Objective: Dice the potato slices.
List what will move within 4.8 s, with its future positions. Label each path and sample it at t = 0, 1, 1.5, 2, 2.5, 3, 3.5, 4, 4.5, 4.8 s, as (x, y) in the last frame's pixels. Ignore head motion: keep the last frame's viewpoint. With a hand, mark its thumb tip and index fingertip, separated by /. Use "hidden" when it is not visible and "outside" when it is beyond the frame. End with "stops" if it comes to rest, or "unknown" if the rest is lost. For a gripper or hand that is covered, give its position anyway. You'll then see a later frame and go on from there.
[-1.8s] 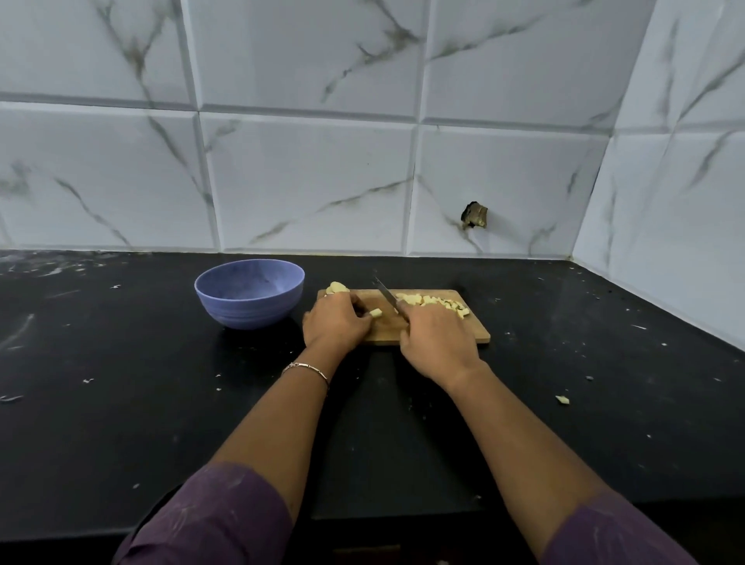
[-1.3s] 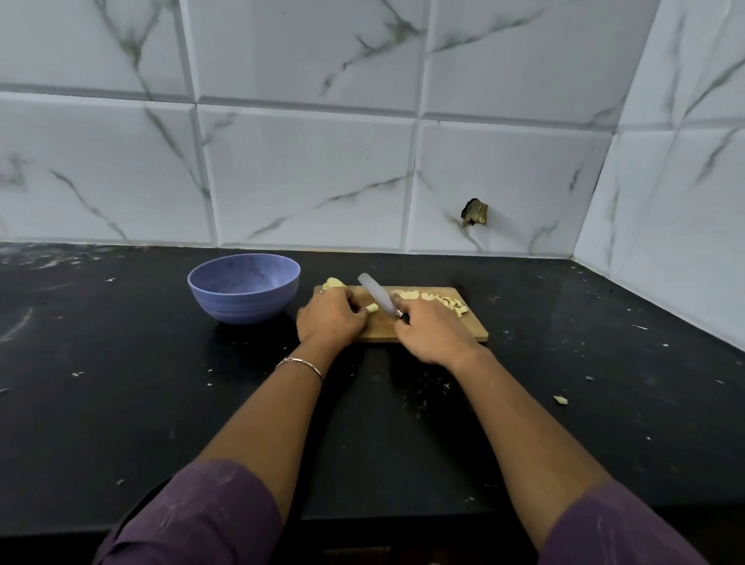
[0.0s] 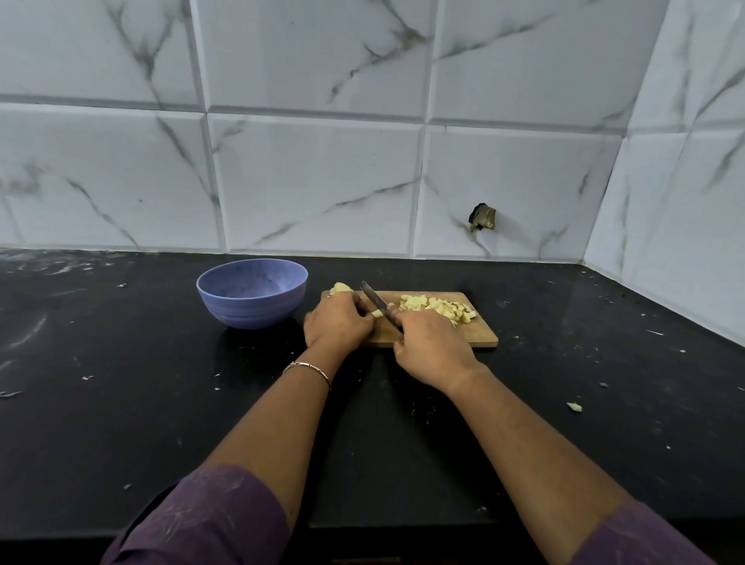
right hand: (395, 330)/(384, 293) (391, 334)/(381, 307) (410, 325)/(397, 297) (397, 329)/(387, 305) (390, 338)/(379, 304) (402, 333)/(389, 301) (406, 322)/(395, 293) (397, 328)/(386, 298) (395, 330)/(382, 298) (391, 335)/(377, 304)

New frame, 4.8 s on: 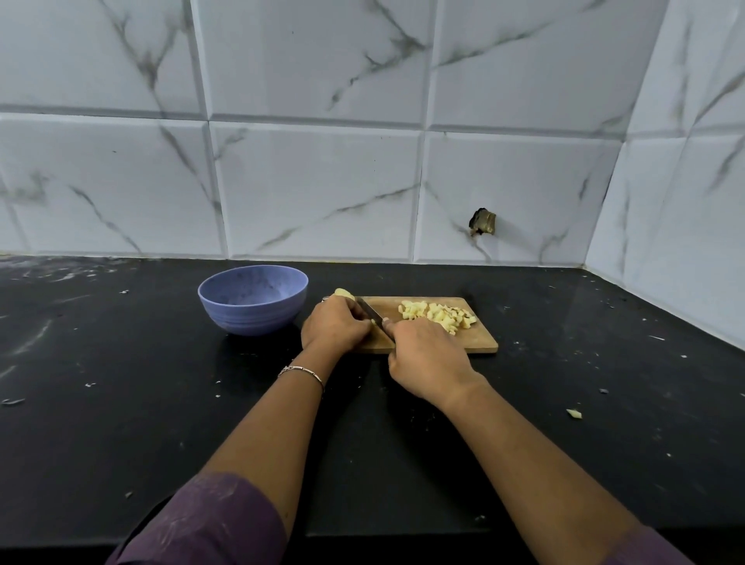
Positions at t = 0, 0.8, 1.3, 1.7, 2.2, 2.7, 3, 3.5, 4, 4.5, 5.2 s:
black-handled kitchen knife: (375, 318) (398, 315) (390, 310) (384, 330) (410, 323) (409, 317) (395, 312) (388, 289) (382, 287) (389, 285) (390, 289)
left hand: (367, 319)/(367, 320) (368, 317)/(363, 316) (353, 301)/(351, 297) (338, 299)/(342, 290) (349, 302)/(354, 300) (345, 306)/(354, 301) (332, 307)/(339, 289) (337, 306)/(329, 276) (345, 300)/(337, 278) (354, 286)/(351, 290) (371, 311)/(361, 309)
right hand: (391, 341)/(377, 310) (415, 334)/(400, 306) (406, 326)/(393, 297) (403, 343)/(382, 312) (436, 343)/(411, 316) (427, 337)/(417, 315) (407, 330)/(401, 300) (399, 311)/(398, 277) (393, 307)/(391, 276) (397, 304)/(396, 276) (399, 311)/(399, 278)

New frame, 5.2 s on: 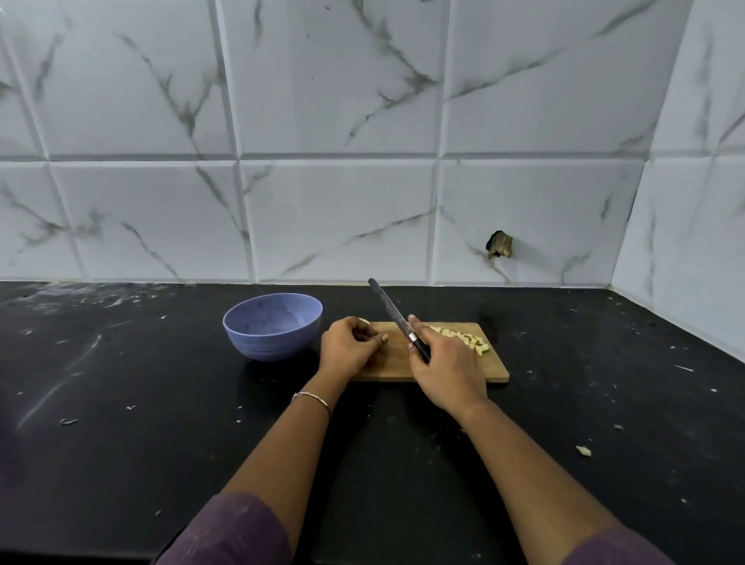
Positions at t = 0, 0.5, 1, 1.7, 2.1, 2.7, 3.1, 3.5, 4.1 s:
black-handled kitchen knife: (400, 319) (400, 322) (402, 335) (408, 336) (399, 338) (395, 344) (392, 345) (386, 339) (385, 339)
right hand: (409, 341)/(409, 307) (409, 343)/(409, 314) (411, 355)/(408, 326) (419, 359)/(414, 329) (410, 361)/(406, 330) (405, 365)/(403, 328) (402, 369)/(395, 332) (398, 373)/(390, 330) (402, 373)/(389, 328)

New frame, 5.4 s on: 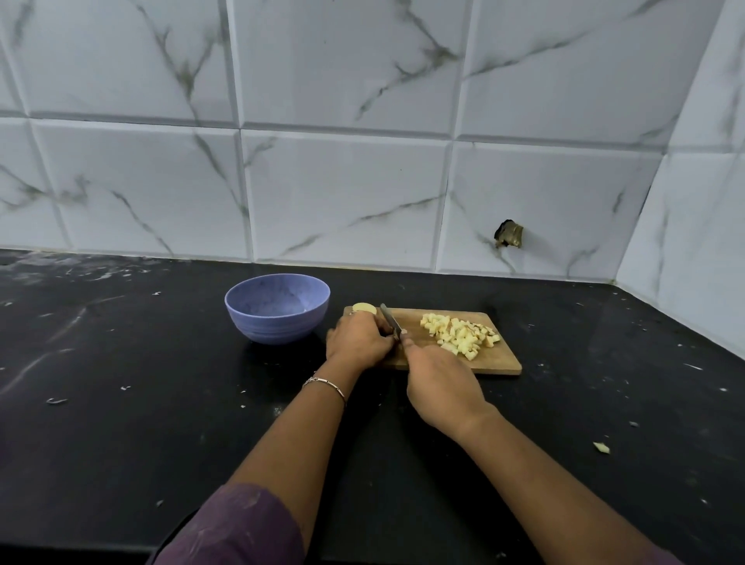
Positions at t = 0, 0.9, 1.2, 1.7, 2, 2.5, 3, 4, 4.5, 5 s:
black-handled kitchen knife: (393, 324) (389, 325) (390, 323) (409, 321) (406, 319) (404, 319) (408, 318) (416, 314) (421, 314) (418, 326)
left hand: (393, 333)/(392, 333) (395, 333)/(386, 339) (393, 332)/(387, 331) (374, 338)/(384, 329) (380, 336)/(388, 326) (388, 331)/(376, 332) (385, 335)/(383, 322) (403, 331)/(394, 328) (405, 328)/(410, 321) (402, 326)/(397, 332)
right hand: (415, 359)/(402, 312) (410, 352)/(396, 313) (410, 354)/(397, 314) (422, 345)/(415, 305) (421, 341)/(414, 303) (418, 339)/(413, 301) (421, 336)/(416, 300) (428, 331)/(423, 297) (432, 329)/(427, 298) (428, 342)/(422, 310)

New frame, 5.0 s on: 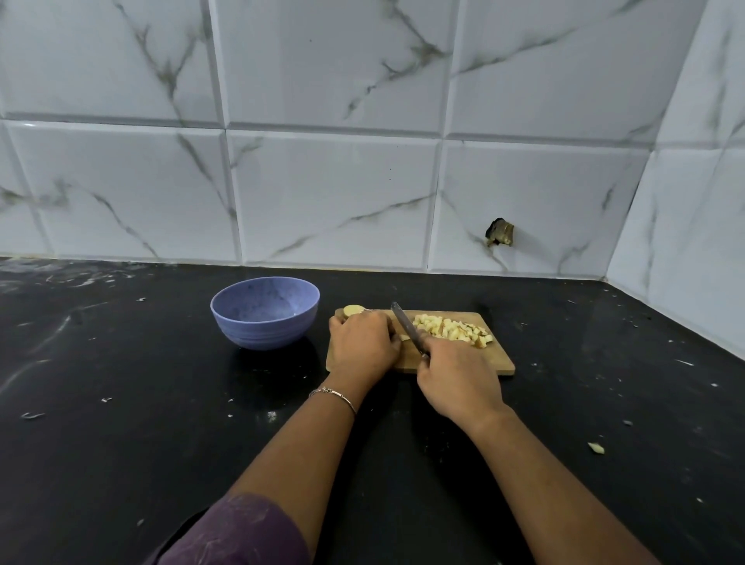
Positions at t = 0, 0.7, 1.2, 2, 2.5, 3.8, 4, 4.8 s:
black-handled kitchen knife: (410, 328) (398, 326) (405, 325) (395, 326) (409, 323) (407, 324) (400, 329) (392, 331)
right hand: (421, 344)/(414, 311) (412, 354)/(402, 325) (414, 345)/(408, 307) (407, 357)/(397, 321) (424, 346)/(412, 307) (419, 349)/(412, 309) (410, 349)/(404, 310) (407, 357)/(393, 315)

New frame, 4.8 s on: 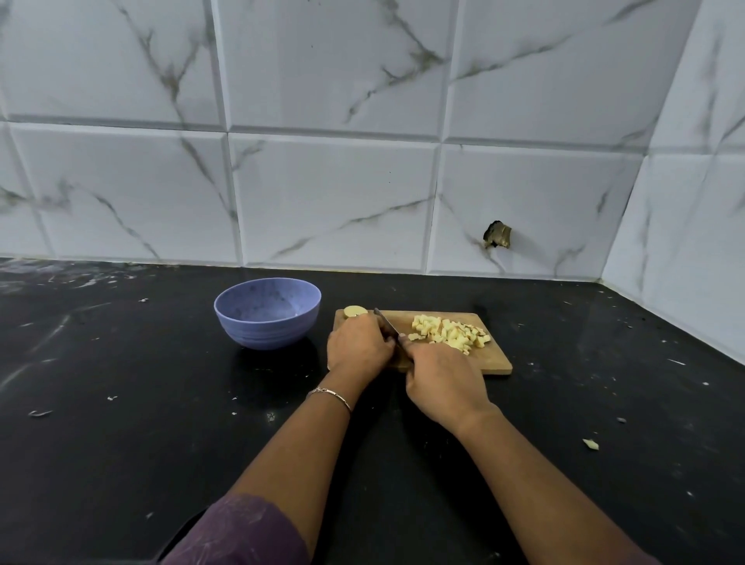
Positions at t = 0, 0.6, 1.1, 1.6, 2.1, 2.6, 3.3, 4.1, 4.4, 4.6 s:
black-handled kitchen knife: (392, 331) (402, 329) (394, 336) (413, 326) (407, 324) (404, 328) (405, 326) (397, 326) (397, 326) (406, 326)
potato strip with skin: hidden hidden (375, 331) (382, 335) (386, 333) (397, 337) stops
left hand: (390, 331)/(387, 328) (383, 323)/(379, 321) (362, 324)/(361, 311) (383, 329)/(376, 322) (387, 327)/(378, 326) (393, 333)/(393, 327) (394, 329)/(388, 328) stops
right hand: (407, 356)/(393, 316) (419, 350)/(404, 314) (406, 359)/(400, 317) (426, 357)/(421, 314) (418, 346)/(411, 305) (412, 353)/(408, 313) (418, 349)/(408, 310) (409, 356)/(400, 335) (413, 355)/(402, 327) (421, 352)/(409, 313)

